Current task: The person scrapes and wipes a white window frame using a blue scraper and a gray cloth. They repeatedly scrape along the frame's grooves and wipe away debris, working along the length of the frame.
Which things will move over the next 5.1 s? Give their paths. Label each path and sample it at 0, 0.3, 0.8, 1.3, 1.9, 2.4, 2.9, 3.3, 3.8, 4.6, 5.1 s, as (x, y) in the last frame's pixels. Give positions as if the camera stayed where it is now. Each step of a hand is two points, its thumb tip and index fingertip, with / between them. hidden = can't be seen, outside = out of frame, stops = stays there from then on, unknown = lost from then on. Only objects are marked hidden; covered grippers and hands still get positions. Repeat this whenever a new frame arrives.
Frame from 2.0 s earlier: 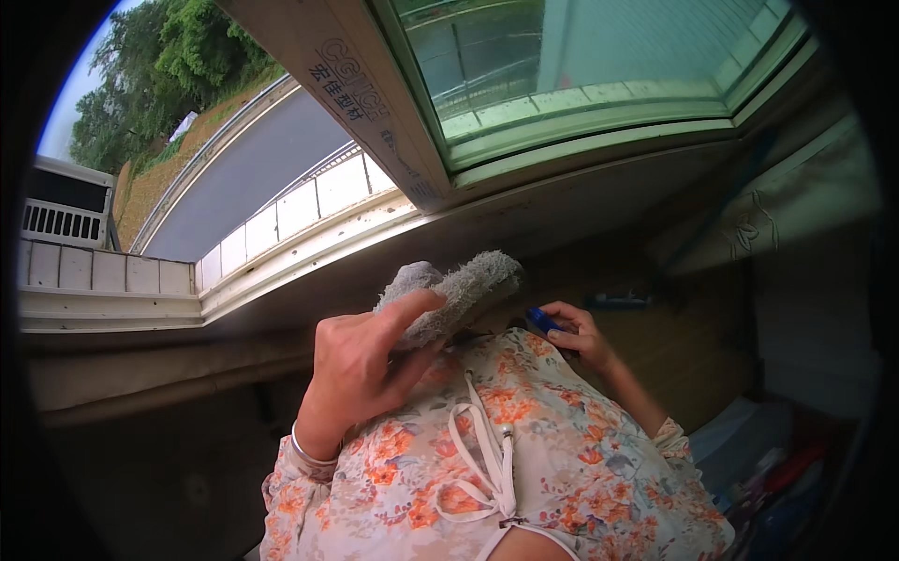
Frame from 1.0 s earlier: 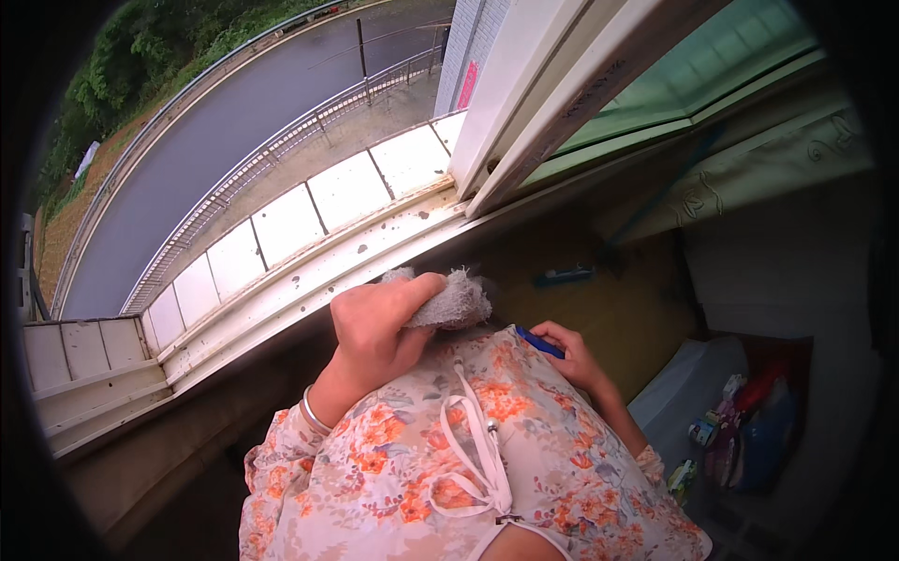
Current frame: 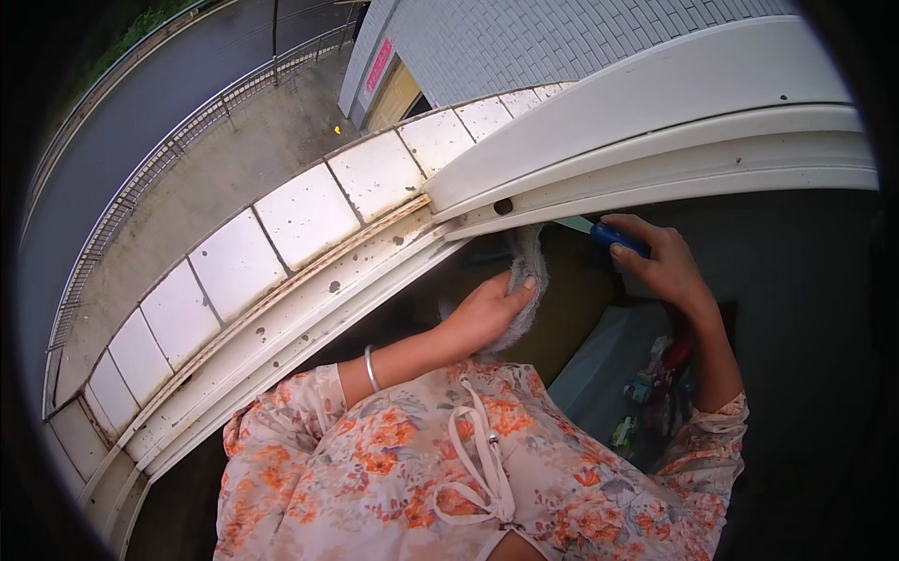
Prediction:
gray cloth: (523, 280) (514, 282) (491, 275) (493, 270) (504, 266) (501, 262) (518, 299) (538, 268) (509, 209) hidden hidden
blue-handled scraper: (598, 231) (597, 233) (595, 236) (586, 297) (552, 320) (525, 341) (499, 338) (542, 299) (555, 209) hidden hidden
left hand: (533, 280)/(531, 297) (514, 264)/(520, 287) (504, 266)/(510, 280) (509, 294)/(487, 282) (517, 273)/(493, 255) (510, 281)/(496, 253) (508, 349)/(519, 322) (524, 309)/(539, 270) (512, 250)/(511, 206) (541, 247)/(529, 228) (517, 275)/(524, 246)
right hand: (613, 251)/(609, 220) (598, 217)/(592, 189) (608, 255)/(598, 213) (599, 318)/(590, 281) (553, 342)/(543, 315) (529, 358)/(522, 327) (502, 351)/(499, 323) (541, 314)/(547, 285) (570, 223)/(566, 194) (576, 212)/(559, 160) (573, 236)/(568, 204)

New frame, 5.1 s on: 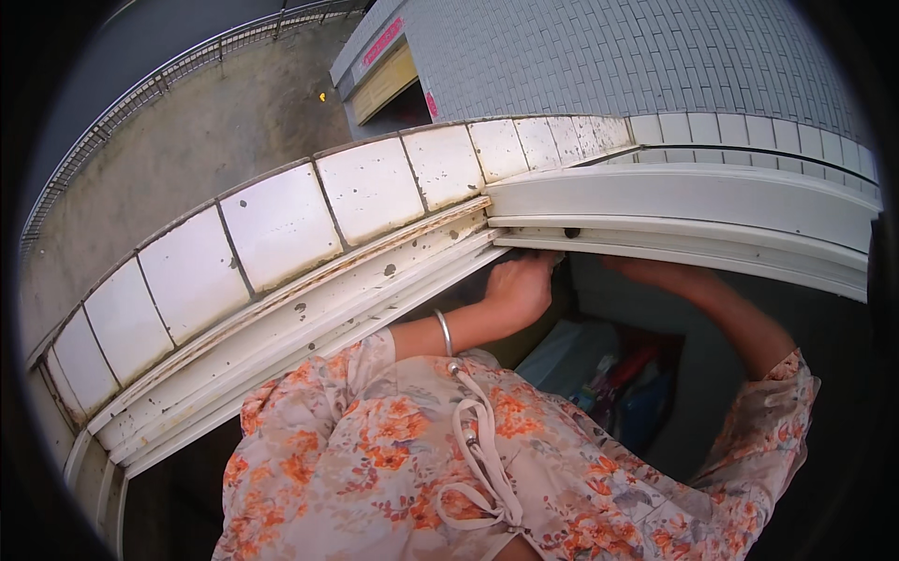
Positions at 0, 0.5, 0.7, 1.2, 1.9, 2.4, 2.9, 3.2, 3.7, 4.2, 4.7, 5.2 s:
gray cloth: hidden hidden (544, 255) (517, 253) (515, 253) (515, 251) (504, 251) (478, 266) (455, 308) (526, 348) (539, 338) (526, 330)
blue-handled scraper: hidden (600, 257) (590, 255) (542, 260) (554, 256) (555, 256) (537, 231) (524, 243) (536, 338) (523, 352) (514, 360) (533, 353)
left hand: (537, 281)/(546, 255) (532, 272)/(550, 243) (530, 272)/(547, 237) (507, 281)/(525, 235) (507, 297)/(522, 240) (506, 292)/(525, 238) (495, 288)/(503, 231) (467, 307)/(474, 242) (480, 364)/(522, 321) (521, 411)/(567, 399) (520, 389)/(560, 358) (493, 378)/(516, 316)
right hand: (602, 258)/(598, 229) (617, 259)/(609, 249) (616, 261)/(604, 252) (561, 274)/(562, 263) (593, 268)/(578, 260) (597, 263)/(581, 260) (574, 202)/(566, 216) (576, 220)/(558, 230) (576, 371)/(554, 334) (499, 407)/(501, 380) (503, 372)/(509, 356) (521, 365)/(541, 345)

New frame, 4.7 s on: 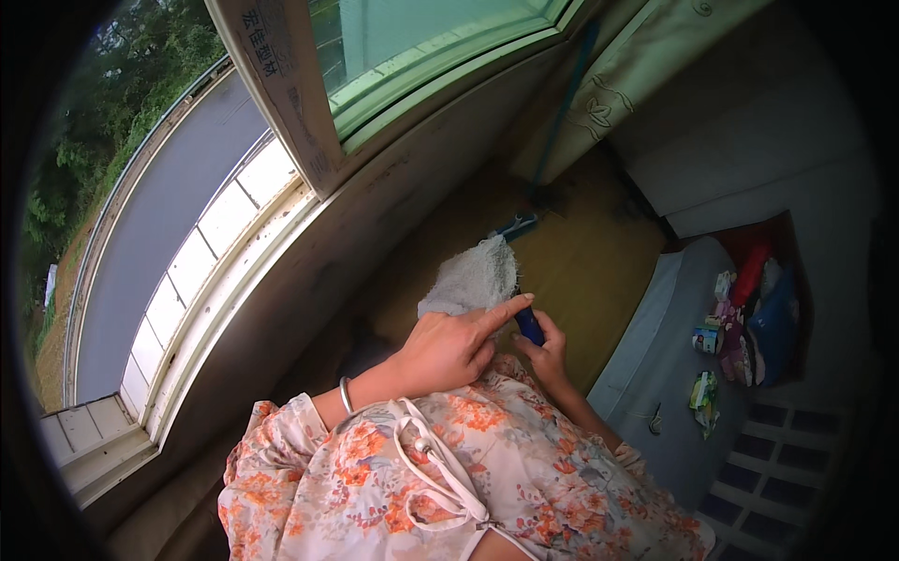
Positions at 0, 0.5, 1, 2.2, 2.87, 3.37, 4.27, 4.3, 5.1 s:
gray cloth: (475, 278) (433, 273) (367, 240) (333, 229) (340, 233) (337, 236) (324, 249) (323, 251) (421, 267)
blue-handled scraper: (525, 318) (501, 299) (379, 229) (331, 174) (333, 175) (323, 171) (307, 198) (307, 210) hidden
left hand: (483, 348)/(521, 292) (418, 340)/(410, 262) (385, 291)/(393, 269) (338, 239)/(350, 238) (346, 252)/(363, 243) (340, 265)/(361, 252) (328, 281)/(351, 271) (328, 283)/(352, 273) (433, 345)/(439, 319)
right hand: (513, 337)/(519, 316) (492, 319)/(507, 286) (412, 253)/(375, 213) (337, 169)/(347, 156) (336, 167)/(349, 156) (320, 152)/(335, 148) (309, 192)/(314, 179) (311, 199)/(312, 184) (492, 325)/(475, 305)

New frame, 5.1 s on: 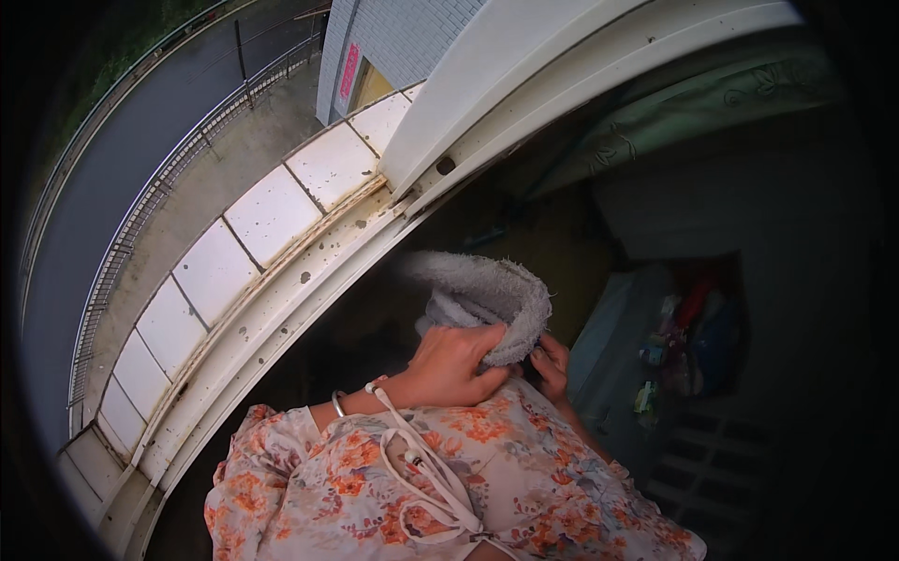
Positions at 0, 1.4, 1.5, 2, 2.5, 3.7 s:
gray cloth: (492, 297) hidden (112, 470) (183, 424) (197, 442) (185, 436)
blue-handled scraper: hidden (181, 195) (237, 177) (410, 119) (410, 118) (369, 166)
right hand: (536, 348)/(513, 328) (231, 200)/(209, 147) (273, 164)/(245, 136) (444, 88)/(412, 95) (425, 110)/(405, 95) (378, 142)/(364, 124)

